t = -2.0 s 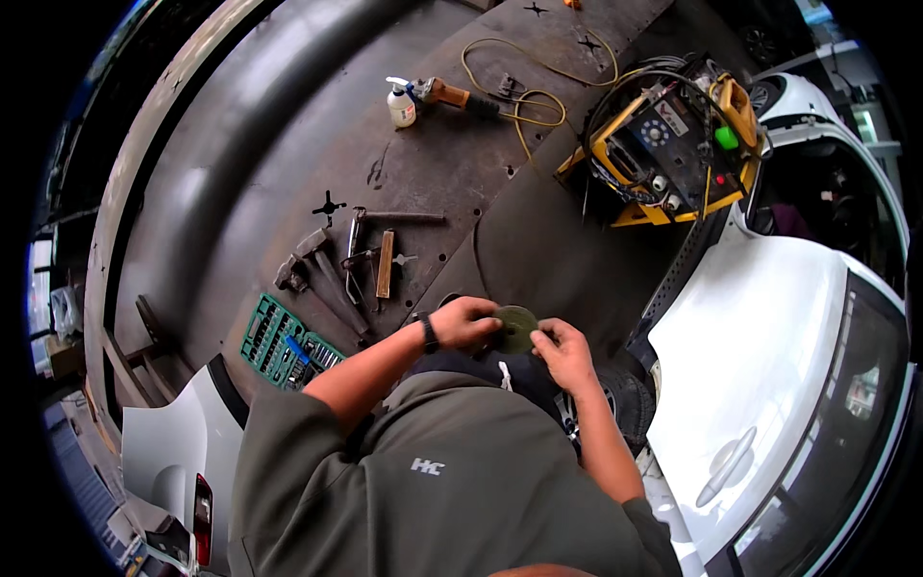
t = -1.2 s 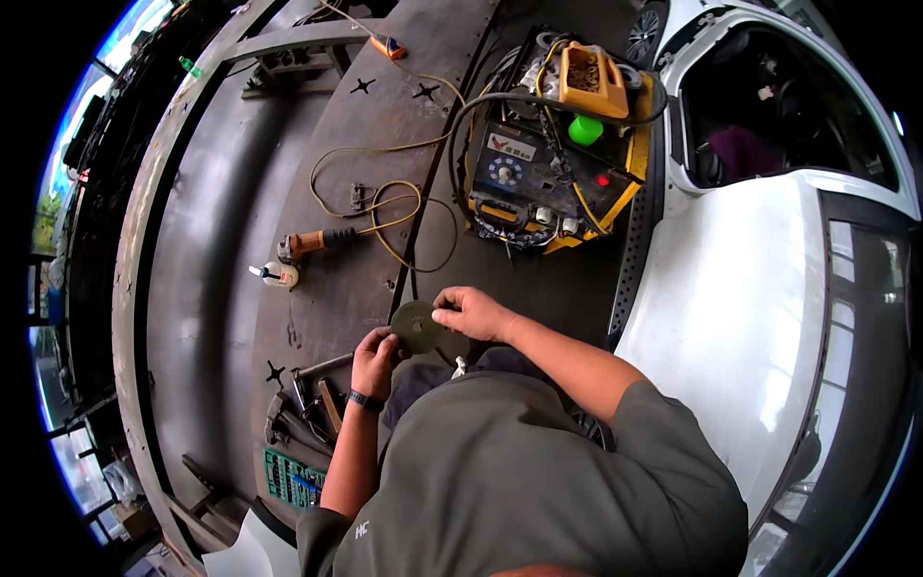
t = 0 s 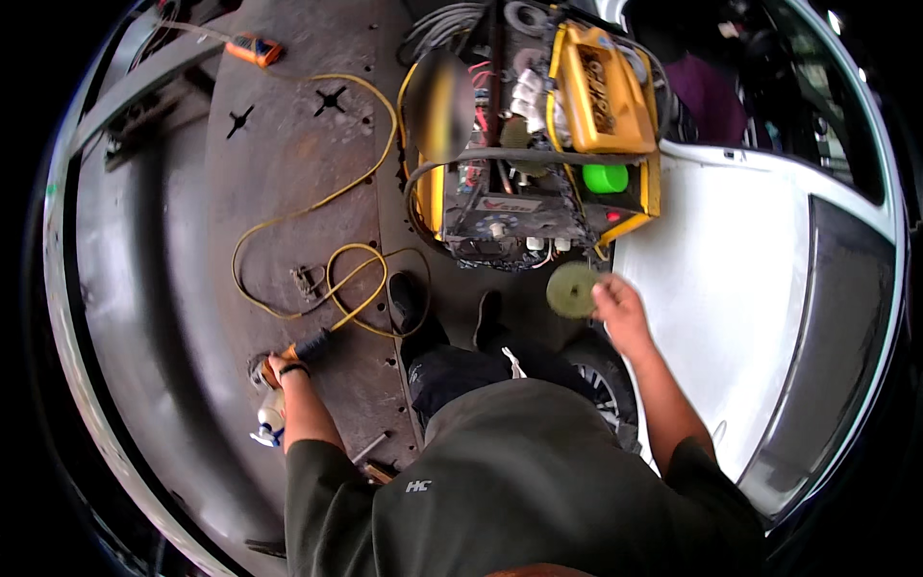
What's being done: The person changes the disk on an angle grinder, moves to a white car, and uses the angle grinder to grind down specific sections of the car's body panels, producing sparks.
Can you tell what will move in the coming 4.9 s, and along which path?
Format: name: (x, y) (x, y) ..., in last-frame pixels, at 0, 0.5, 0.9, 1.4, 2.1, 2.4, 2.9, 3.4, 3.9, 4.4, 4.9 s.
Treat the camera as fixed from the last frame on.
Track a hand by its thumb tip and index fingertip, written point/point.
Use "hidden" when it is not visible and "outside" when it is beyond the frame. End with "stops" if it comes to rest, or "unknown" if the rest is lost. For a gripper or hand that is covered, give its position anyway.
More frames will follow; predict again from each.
green cutting disc: (574, 290) (611, 186) (627, 187) stops
orange angle grinder: (288, 358) (328, 382) (534, 402) (639, 353) (608, 359) (574, 365) (562, 347) (546, 353) (529, 345) (543, 348) (538, 355)
dark thick grinding disc: hidden (269, 339) (495, 347) (617, 302) (607, 315) (585, 324) (572, 322) (544, 338) (533, 331) hidden hidden
left hand: (270, 353)/(278, 349) (307, 378)/(291, 362) (482, 418)/(452, 350) (594, 325)/(585, 277) (583, 313)/(583, 280) (559, 318)/(561, 289) (551, 351)/(566, 312) (533, 364)/(538, 321) (524, 348)/(520, 314) (531, 349)/(535, 316) (532, 362)/(532, 330)
right hand: (596, 289)/(589, 286) (630, 190)/(627, 189) (645, 272)/(623, 255) (622, 260)/(610, 267) (638, 260)/(597, 268) (618, 270)/(596, 260) (541, 287)/(526, 312) (527, 294)/(506, 305) (500, 306)/(488, 319) (500, 297)/(491, 320) (511, 316)/(500, 329)

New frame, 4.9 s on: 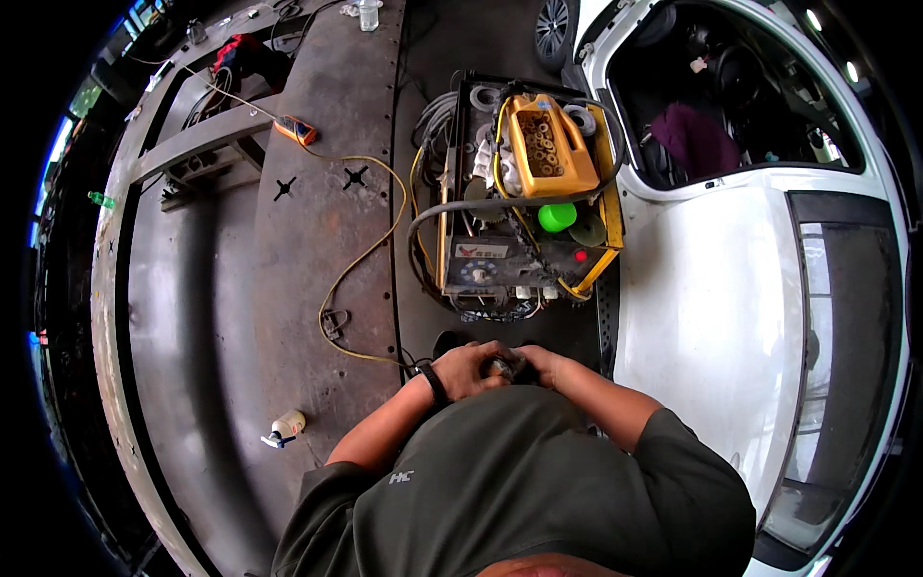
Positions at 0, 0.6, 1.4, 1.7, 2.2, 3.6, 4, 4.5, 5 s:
orange angle grinder: (499, 371) (449, 370) (430, 372) (436, 366) (437, 370) (434, 372) (427, 372) (418, 380) (420, 382)
dark thick grinding disc: hidden (504, 342) (475, 325) (487, 326) (493, 327) (513, 300) (504, 266) (488, 248) (486, 239)
left hand: (501, 383)/(505, 357) (457, 338)/(468, 322) (417, 330)/(454, 343) (426, 327)/(460, 344) (430, 327)/(463, 349) (424, 333)/(457, 342) (412, 337)/(444, 342) (400, 345)/(434, 349) (401, 345)/(437, 351)
right hand: (501, 355)/(490, 366) (519, 330)/(505, 341) (476, 331)/(475, 287) (488, 337)/(485, 292) (492, 335)/(491, 293) (514, 289)/(494, 288) (508, 254)/(490, 251) (505, 253)/(496, 242) (495, 246)/(496, 238)

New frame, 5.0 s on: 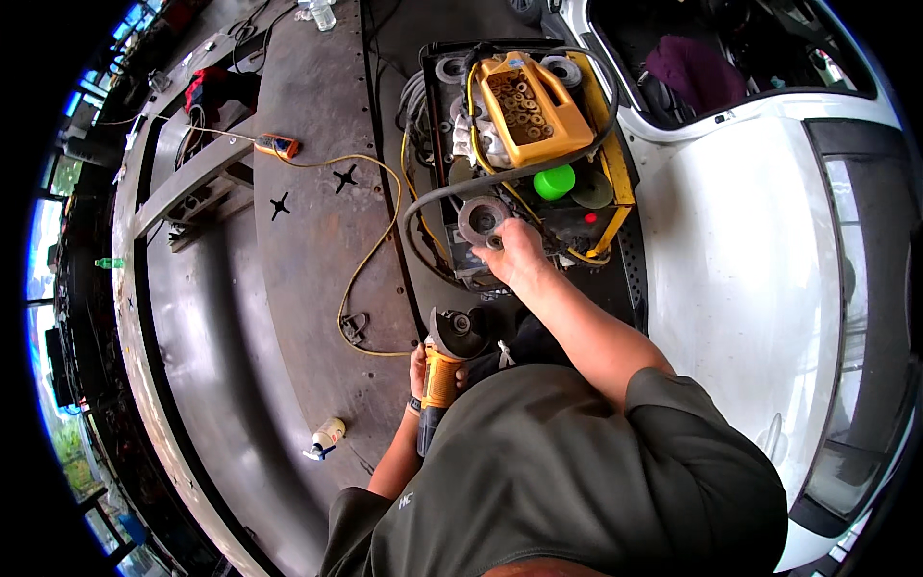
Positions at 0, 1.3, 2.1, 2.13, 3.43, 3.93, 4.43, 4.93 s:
green cutting disc: (591, 189) (623, 208) (637, 423) (639, 430) (678, 508) (670, 491) (657, 477) (643, 466)
orange angle grinder: (441, 378) (442, 350) (548, 407) (551, 412) (608, 444) (600, 448) (590, 438) (593, 433)
dark thick grinding disc: (483, 221) (476, 203) stops
small metal lock nut: (495, 241) hidden hidden hidden (661, 497) (651, 485) (642, 473) (633, 462)
left hand: (417, 343)/(454, 343) (428, 304)/(468, 322) (578, 366)/(581, 409) (581, 373)/(583, 415) (640, 433)/(622, 463) (633, 439)/(616, 467) (625, 424)/(612, 456) (629, 421)/(615, 453)
right hand: (496, 225)/(496, 215) (616, 225)/(613, 242) (631, 422)/(625, 427) (633, 428)/(627, 433) (653, 500)/(671, 499) (647, 496)/(662, 490) (647, 473)/(649, 482) (645, 491)/(649, 488)

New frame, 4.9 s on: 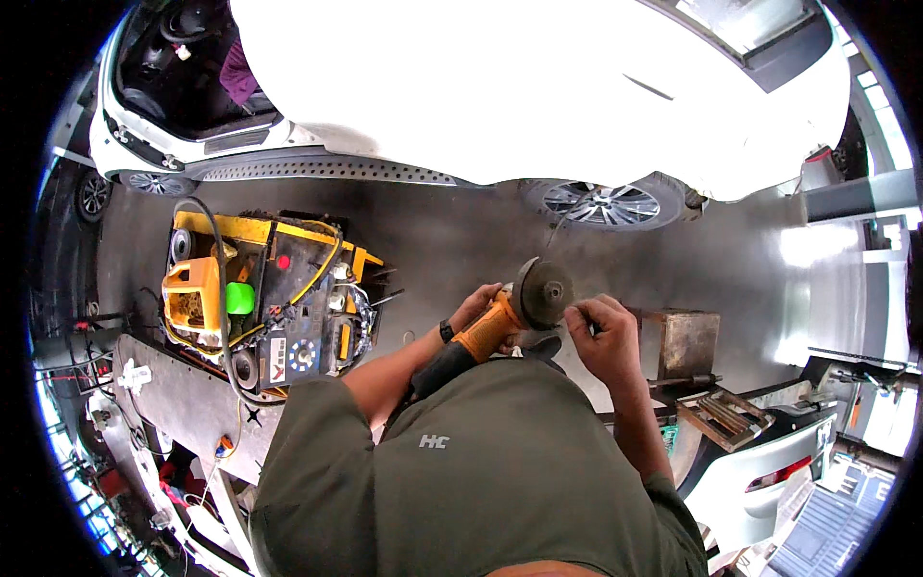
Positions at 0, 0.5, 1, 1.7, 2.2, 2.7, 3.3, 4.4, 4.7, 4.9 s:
green cutting disc: (548, 293) (551, 300) (535, 294) hidden hidden hidden (672, 246) (679, 253) (669, 252) (668, 254)
orange angle grinder: (486, 332) (486, 331) (477, 328) (481, 302) (489, 312) (485, 306) (650, 283) (668, 287) (658, 288) (658, 289)
white rear car door: (490, 58) (490, 58) (490, 58) (490, 58) (490, 58) (490, 58) (490, 58) (490, 64) (286, 253) (270, 324)
left hand: (498, 280)/(526, 312) (497, 279)/(527, 311) (490, 278)/(524, 306) (485, 266)/(504, 279) (504, 277)/(525, 298) (503, 262)/(521, 275) (656, 239)/(669, 214) (553, 268)/(559, 238) (442, 392)/(426, 367) (403, 420)/(381, 402)
right hand: (572, 313)/(575, 302) (568, 324)/(570, 298) (547, 312)/(544, 286) (552, 277)/(554, 257) (547, 259)/(543, 263) (570, 248)/(559, 251) (632, 279)/(639, 265) (666, 285)/(658, 279) (657, 286)/(648, 279) (656, 288)/(649, 281)

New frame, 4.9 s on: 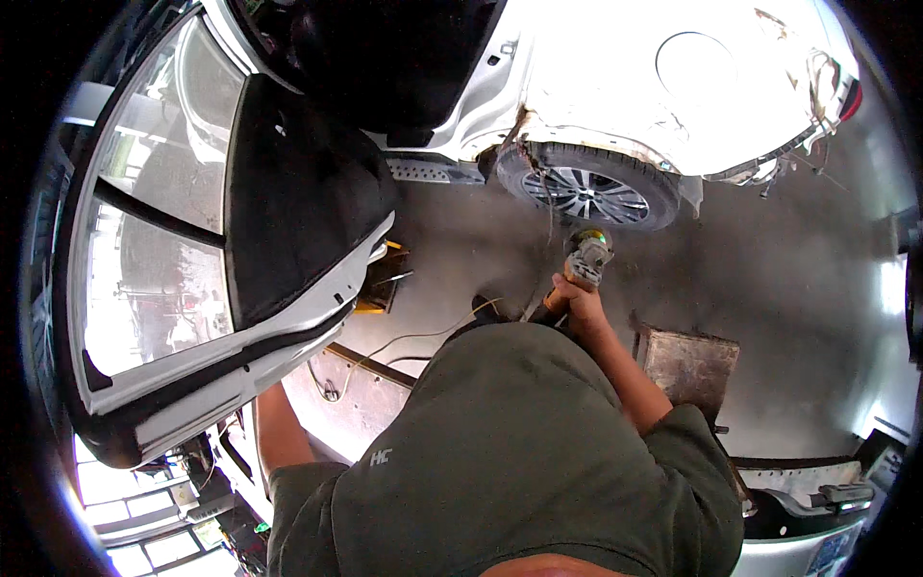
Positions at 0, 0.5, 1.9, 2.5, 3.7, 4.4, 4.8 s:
green cutting disc: (588, 241) (606, 242) (572, 210) (568, 187) (504, 159) (504, 158) (511, 149)
orange angle grinder: (570, 283) (584, 287) (524, 211) (525, 192) (459, 161) stops
left hand: (272, 318)/(266, 305) (310, 337)/(305, 330) (415, 182)/(413, 187) (375, 185)/(372, 191) (448, 128)/(459, 140) (420, 168)/(439, 184) (415, 168)/(429, 182)
right hand: (559, 279)/(563, 272) (573, 279)/(578, 277) (502, 217)/(533, 212) (503, 195)/(534, 190) (447, 161)/(481, 171) (455, 139)/(471, 149) (458, 137)/(473, 143)

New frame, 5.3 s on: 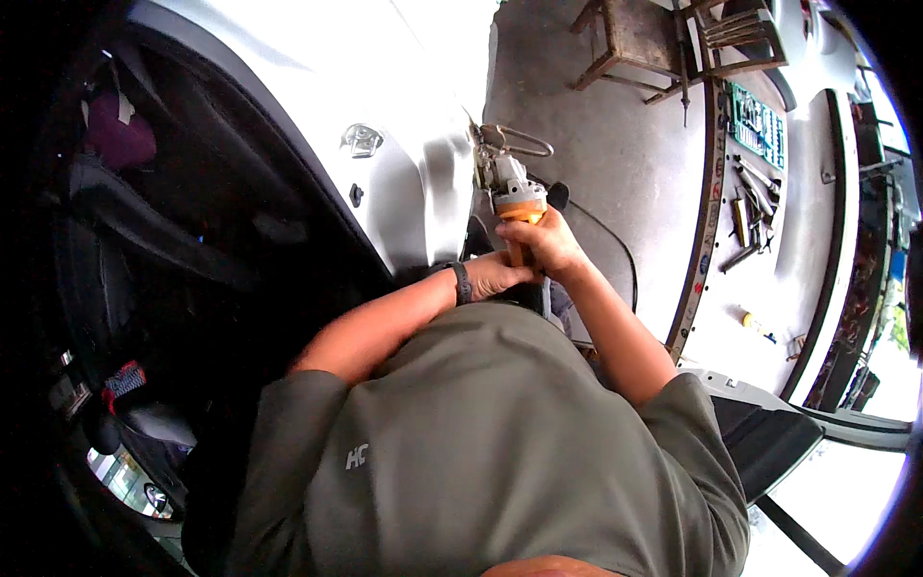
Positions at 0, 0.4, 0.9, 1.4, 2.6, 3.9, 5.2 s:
left hand: (542, 282)/(551, 272) (529, 277)/(540, 260) (524, 273)/(535, 259) stops

